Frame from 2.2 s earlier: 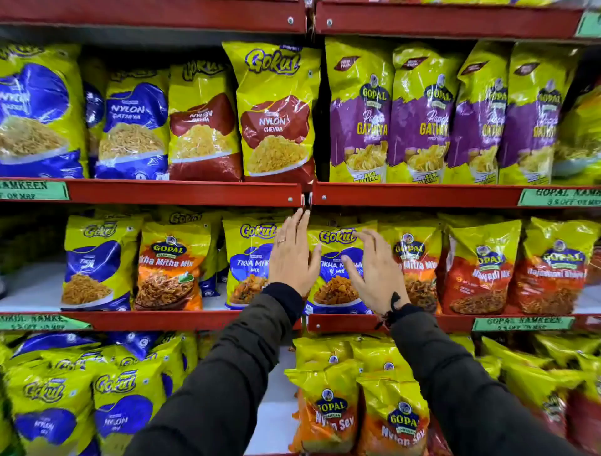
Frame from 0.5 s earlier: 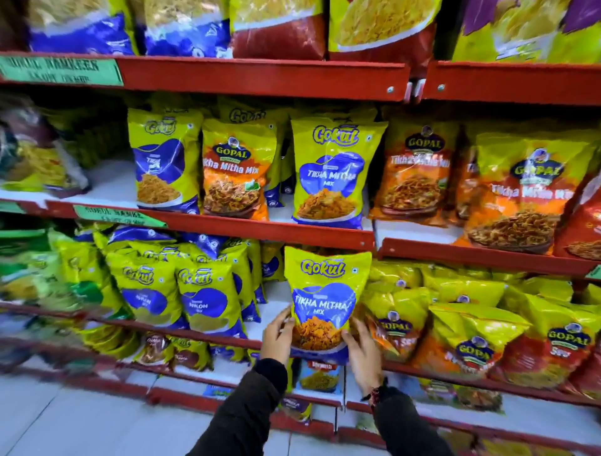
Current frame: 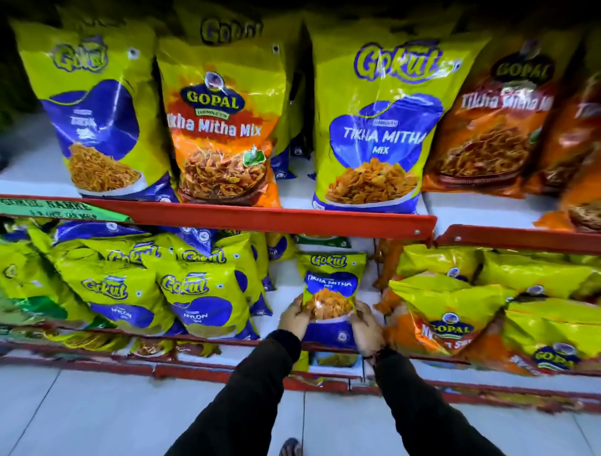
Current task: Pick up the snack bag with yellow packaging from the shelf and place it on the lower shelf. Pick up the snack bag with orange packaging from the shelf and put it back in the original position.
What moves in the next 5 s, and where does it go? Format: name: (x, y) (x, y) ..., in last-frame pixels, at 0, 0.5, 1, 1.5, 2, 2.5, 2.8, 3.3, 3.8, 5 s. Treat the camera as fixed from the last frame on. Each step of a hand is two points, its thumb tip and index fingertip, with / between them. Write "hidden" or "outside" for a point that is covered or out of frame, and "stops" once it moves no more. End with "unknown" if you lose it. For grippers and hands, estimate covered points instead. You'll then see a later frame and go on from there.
orange Gopal Tikha Mitha Mix bag: (223, 127) (223, 127) (226, 131) (224, 121) (338, 159) (472, 217) (529, 240) (577, 242) (549, 140) (544, 140)
left hand: (307, 314)/(308, 300) (299, 290)/(323, 271) (177, 127)/(161, 117) (173, 113)/(194, 112) (260, 137)/(268, 139) (389, 194)/(382, 198) (459, 213)/(429, 214) (498, 205)/(482, 217) (480, 115)/(475, 124) (535, 150)/(541, 96)
right hand: (351, 317)/(353, 304) (347, 273)/(337, 268) (275, 132)/(280, 119) (263, 105)/(271, 99) (415, 155)/(409, 150) (586, 209)/(574, 212) outside outside outside (557, 151)/(576, 107)

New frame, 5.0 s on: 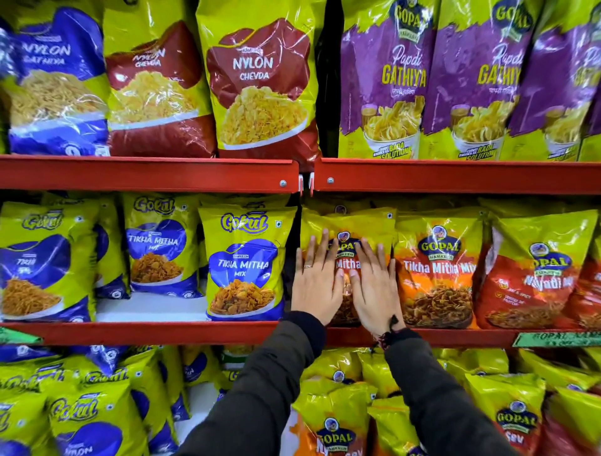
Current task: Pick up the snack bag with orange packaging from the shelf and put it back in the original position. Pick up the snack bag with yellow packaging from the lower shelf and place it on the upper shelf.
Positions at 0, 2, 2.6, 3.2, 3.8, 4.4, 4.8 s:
yellow and blue Gokul Tikha Mitha Mix bag: hidden (236, 424) (123, 411) (147, 255) (146, 262) (156, 263) (152, 259)
left hand: (340, 270)/(336, 238) (207, 416)/(212, 410) (59, 412)/(75, 394) (112, 266)/(111, 250) (104, 210)/(93, 228) (108, 213)/(115, 222) (131, 268)/(128, 239)
right hand: (354, 270)/(359, 243) (256, 422)/(257, 419) (161, 407)/(146, 403) (160, 268)/(171, 253) (181, 215)/(179, 226) (191, 210)/(197, 219) (144, 269)/(162, 240)

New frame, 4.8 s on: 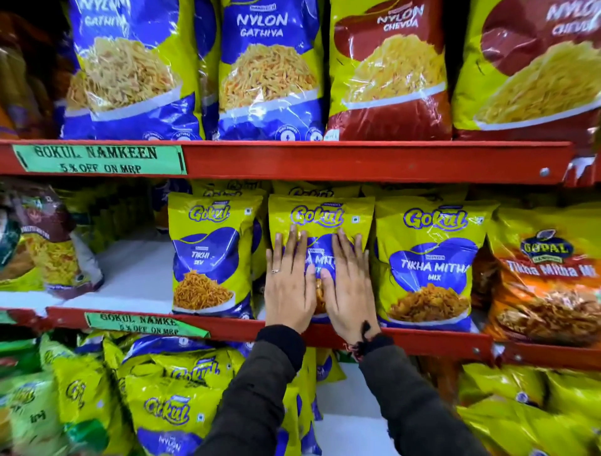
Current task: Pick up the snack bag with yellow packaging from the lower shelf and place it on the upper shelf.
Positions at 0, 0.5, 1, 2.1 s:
orange Gopal Tikha Mitha Mix bag: (548, 275) (548, 275) (548, 272) (566, 273)
left hand: (309, 266)/(302, 234) (439, 251)/(443, 224) (508, 235)/(486, 243) (539, 261)/(500, 242)
right hand: (324, 268)/(336, 236) (484, 243)/(499, 216) outside outside

